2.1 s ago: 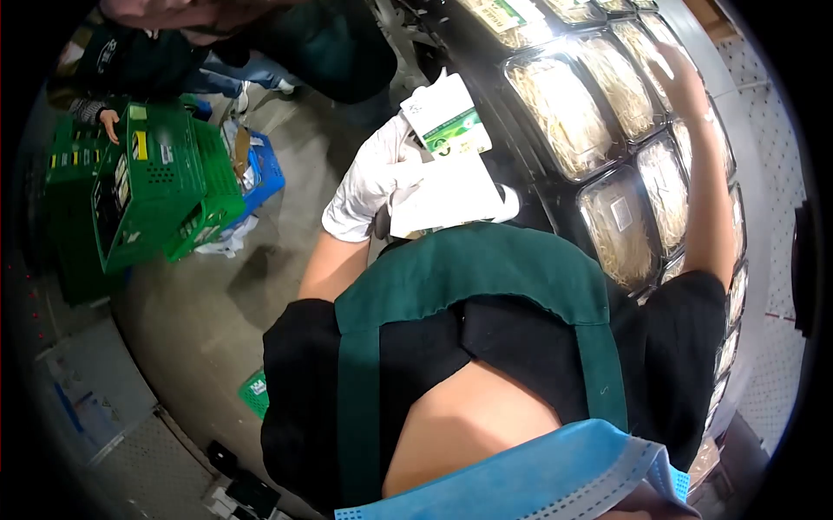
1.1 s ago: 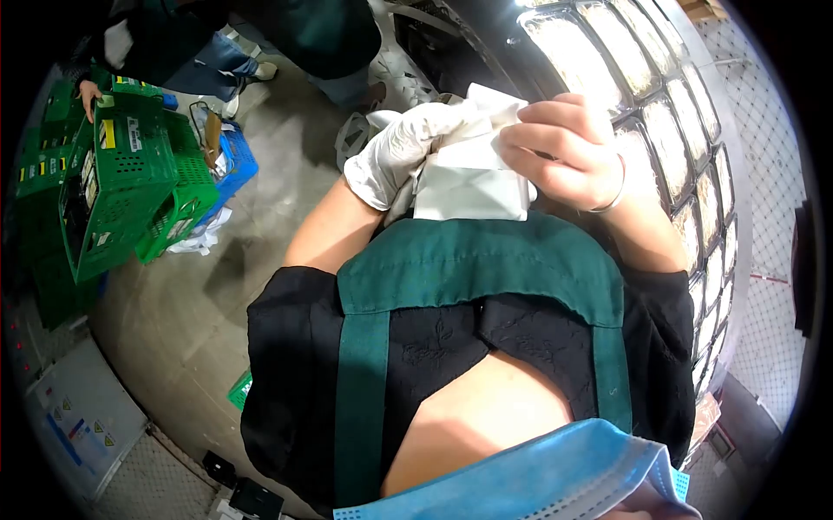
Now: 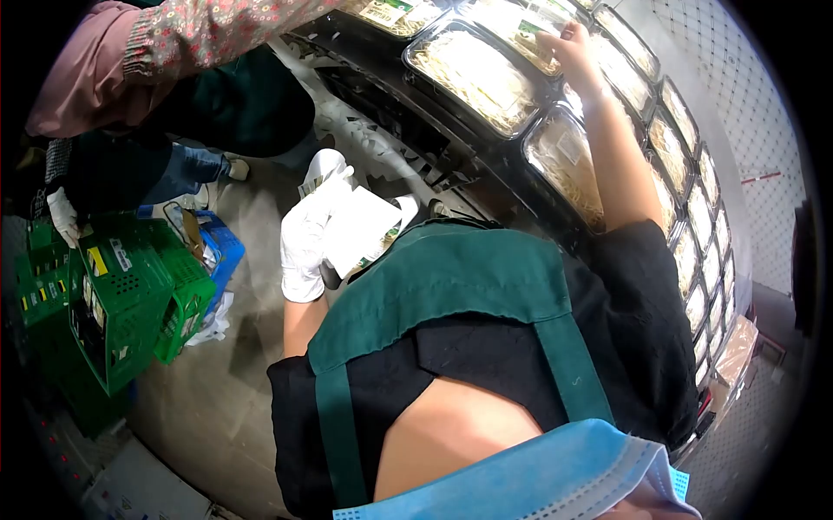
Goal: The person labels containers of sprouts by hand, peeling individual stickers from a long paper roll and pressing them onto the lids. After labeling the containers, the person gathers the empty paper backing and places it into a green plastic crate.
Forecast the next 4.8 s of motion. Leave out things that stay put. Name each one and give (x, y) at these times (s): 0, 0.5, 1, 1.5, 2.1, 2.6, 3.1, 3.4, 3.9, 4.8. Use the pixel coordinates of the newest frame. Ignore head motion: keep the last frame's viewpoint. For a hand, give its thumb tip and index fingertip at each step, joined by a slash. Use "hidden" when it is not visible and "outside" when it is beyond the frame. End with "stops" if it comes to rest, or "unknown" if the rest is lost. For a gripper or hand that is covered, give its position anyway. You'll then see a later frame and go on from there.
long white paper strip of labels: (359, 224) (364, 227) (367, 229) (369, 232) (391, 215) (390, 213) (394, 217) (402, 212) (406, 207) (324, 293)
left hand: (329, 199)/(344, 181) (339, 200)/(351, 188) (343, 208)/(348, 192) (350, 213)/(354, 197) (371, 192)/(376, 180) (364, 196)/(371, 189) (371, 199)/(375, 186) (386, 191)/(390, 178) (395, 211)/(400, 188) (308, 297)/(324, 271)
right hand: (536, 34)/(547, 24) (545, 34)/(566, 20) (532, 41)/(538, 25) (547, 25)/(540, 19) (528, 42)/(518, 26) (526, 40)/(525, 28) (546, 26)/(551, 33) (554, 20)/(546, 23) (514, 46)/(519, 20) (351, 300)/(349, 290)

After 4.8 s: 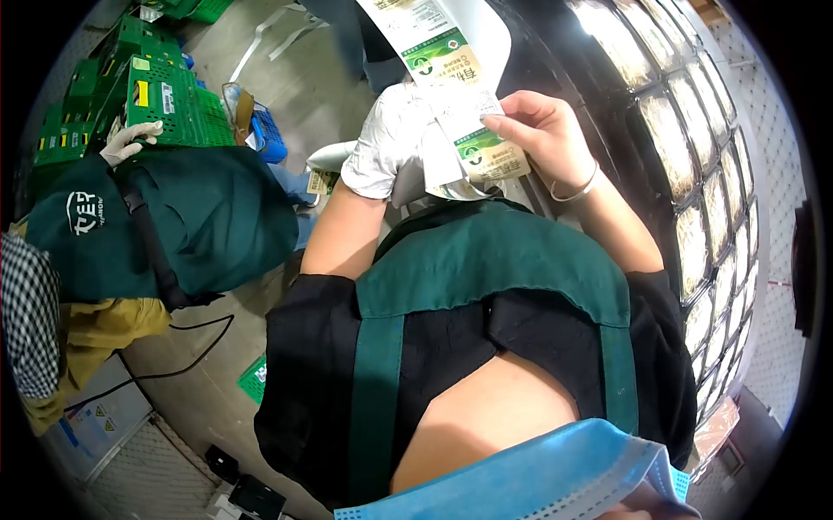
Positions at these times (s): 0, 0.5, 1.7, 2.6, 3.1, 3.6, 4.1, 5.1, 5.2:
long white paper strip of labels: (456, 110) (494, 100) (538, 143) (406, 297) (447, 333) (415, 384) (419, 394) (504, 296) (420, 218)
left hand: (442, 100)/(459, 96) (490, 112)/(496, 91) (512, 160)/(510, 159) (249, 384)/(226, 349) (209, 328)/(210, 287) (263, 345)/(257, 267) (277, 366)/(260, 303) (295, 248)/(296, 164) (202, 212)/(236, 147)
right hand: (488, 124)/(485, 119) (542, 145)/(535, 128) (604, 100)/(628, 79) (549, 219)/(544, 188) (582, 288)/(564, 268) (497, 236)/(491, 199) (506, 331)/(509, 295) (685, 211)/(691, 193) (693, 225)/(709, 207)

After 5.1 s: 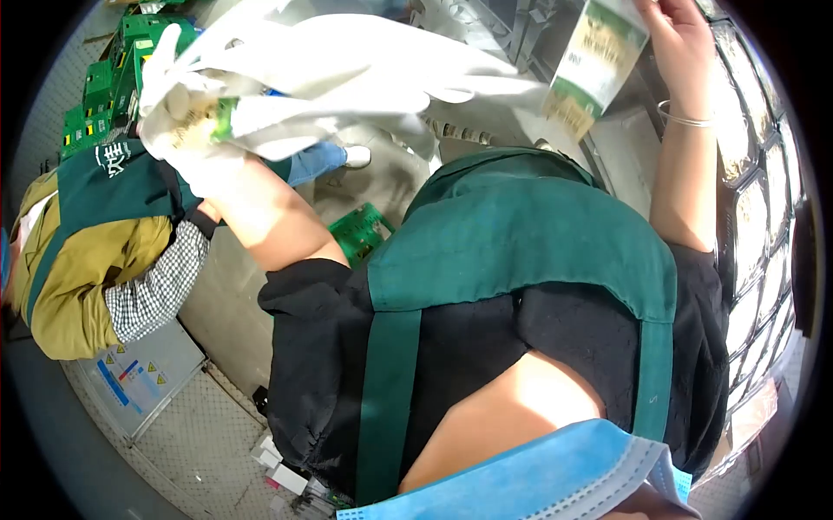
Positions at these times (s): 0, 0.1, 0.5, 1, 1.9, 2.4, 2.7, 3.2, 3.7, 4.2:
long white paper strip of labels: (364, 78) (338, 66) (233, 79) (351, 239) (365, 281) (344, 321) (353, 341) (336, 325) (359, 111) (454, 110)
left hand: (185, 77)/(189, 36) (152, 85)/(176, 49) (141, 123)/(143, 96) (160, 237)/(155, 211) (214, 371)/(205, 352) (232, 396)/(223, 376) (242, 409)/(233, 388) (253, 405)/(245, 382) (334, 147)/(366, 120) (429, 135)/(431, 118)
right hand: outside outside (529, 59)/(527, 40) (442, 69)/(439, 59) (375, 137)/(375, 141) (355, 201)/(366, 206) (350, 220)/(335, 200) (337, 190)/(322, 178) (366, 81)/(361, 57) (487, 70)/(475, 7)

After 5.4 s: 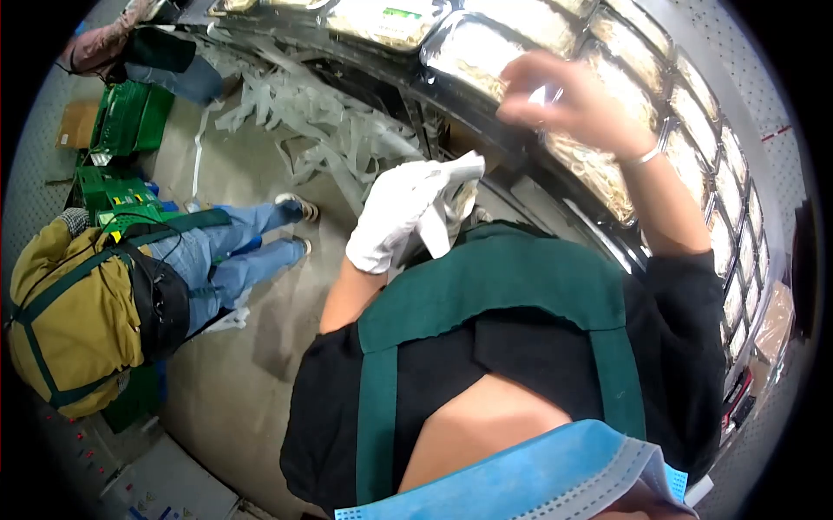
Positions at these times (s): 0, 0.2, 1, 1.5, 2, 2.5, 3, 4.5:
long white paper strip of labels: (453, 195) (451, 201) (435, 188) (461, 223) (474, 141) (404, 160) (347, 151) (298, 303)
green and white sticker: hidden hidden (449, 171) (460, 181) (538, 22) (549, 26) stops
left hand: (446, 184)/(451, 177) (442, 175)/(447, 166) (410, 210)/(419, 204) (451, 217)/(449, 177) (457, 185)/(454, 173) (400, 169)/(397, 163) (314, 82)/(304, 61) (193, 293)/(193, 271)
right hand: (516, 95)/(513, 74) (456, 176)/(456, 152) (500, 79)/(522, 37) (471, 199)/(460, 179) (546, 4)/(552, 6) (558, 0)/outside (504, 13)/outside (383, 215)/(357, 209)

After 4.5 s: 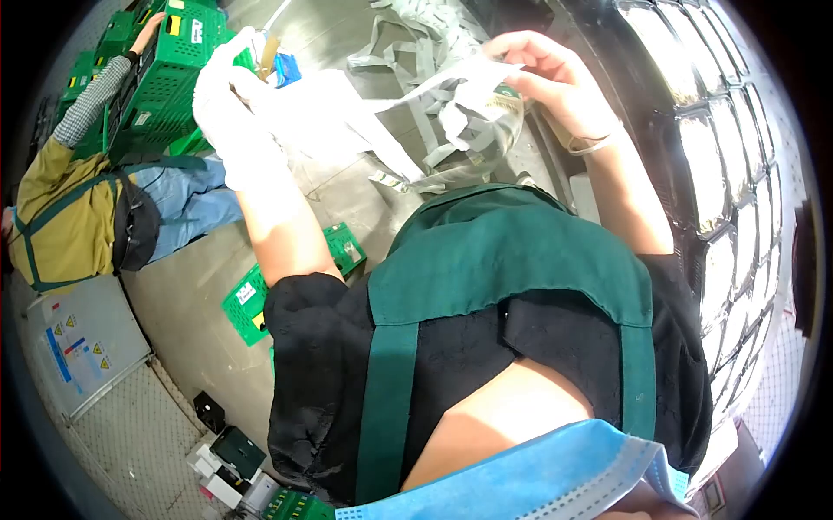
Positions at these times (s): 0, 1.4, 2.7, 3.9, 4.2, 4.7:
long white paper strip of labels: (351, 117) (547, 106) (624, 99) (668, 63) (677, 74) (674, 85)
left hand: (226, 59)/(240, 39) (503, 105)/(511, 59) (633, 104)/(632, 78) (644, 61)/(631, 32) (672, 59)/(669, 55) (678, 68)/(667, 75)
right hand: (512, 75)/(488, 52) (588, 81)/(570, 79) (650, 74)/(647, 68) (693, 55)/(689, 41) (692, 56)/(697, 50) unknown

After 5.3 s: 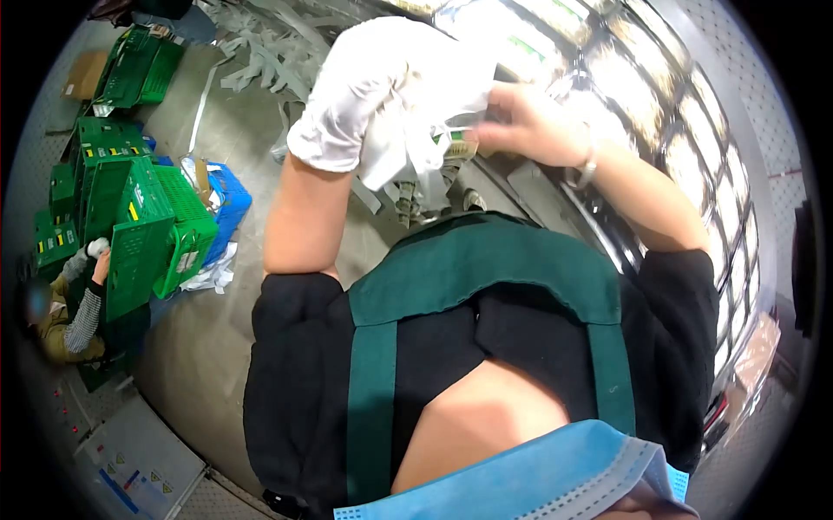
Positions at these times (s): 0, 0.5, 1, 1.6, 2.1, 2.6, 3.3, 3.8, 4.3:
long white paper strip of labels: (429, 117) (453, 239) (538, 292) (562, 241) (552, 218) (533, 246) (607, 231) (598, 221) (654, 220)
green and white sticker: hidden (458, 246) (539, 284) (616, 141) (600, 154) stops
green and white sticker: hidden hidden hidden hidden hidden (538, 238) (668, 131) (647, 108) (647, 108)
green and white sticker: hidden hidden hidden hidden hidden hidden (616, 220) (611, 205) (675, 79)
left hand: (409, 53)/(425, 41) (442, 240)/(449, 229) (544, 290)/(554, 239) (535, 277)/(534, 261) (437, 146)/(433, 120) (535, 234)/(538, 217) (585, 235)/(585, 224) (577, 220)/(579, 201) (626, 227)/(621, 215)
right hand: (480, 135)/(467, 103) (490, 212)/(507, 197) (558, 272)/(558, 259) (614, 149)/(631, 132) (616, 240)/(615, 224) (611, 173)/(625, 144) (671, 131)/(668, 121) (632, 207)/(631, 176) (684, 82)/(682, 73)

